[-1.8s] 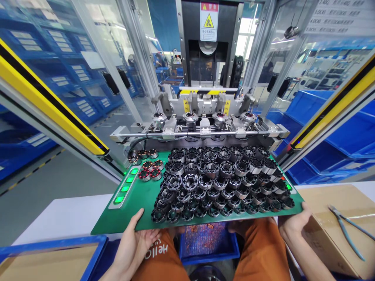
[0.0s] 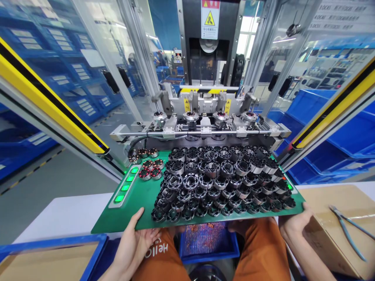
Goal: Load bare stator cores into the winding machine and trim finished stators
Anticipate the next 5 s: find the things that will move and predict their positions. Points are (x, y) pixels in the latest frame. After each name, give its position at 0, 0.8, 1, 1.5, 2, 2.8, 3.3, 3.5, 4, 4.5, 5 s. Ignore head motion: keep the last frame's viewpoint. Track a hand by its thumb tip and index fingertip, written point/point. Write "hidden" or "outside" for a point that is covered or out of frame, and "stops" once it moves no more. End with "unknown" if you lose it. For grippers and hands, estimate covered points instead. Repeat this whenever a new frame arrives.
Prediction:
left hand: (150, 210)/(150, 213) (150, 210)/(151, 214) (150, 210)/(151, 214) (150, 210)/(152, 213) (149, 211)/(153, 211) (149, 210)/(151, 213) (150, 210)/(152, 212) (150, 210)/(154, 210) stops

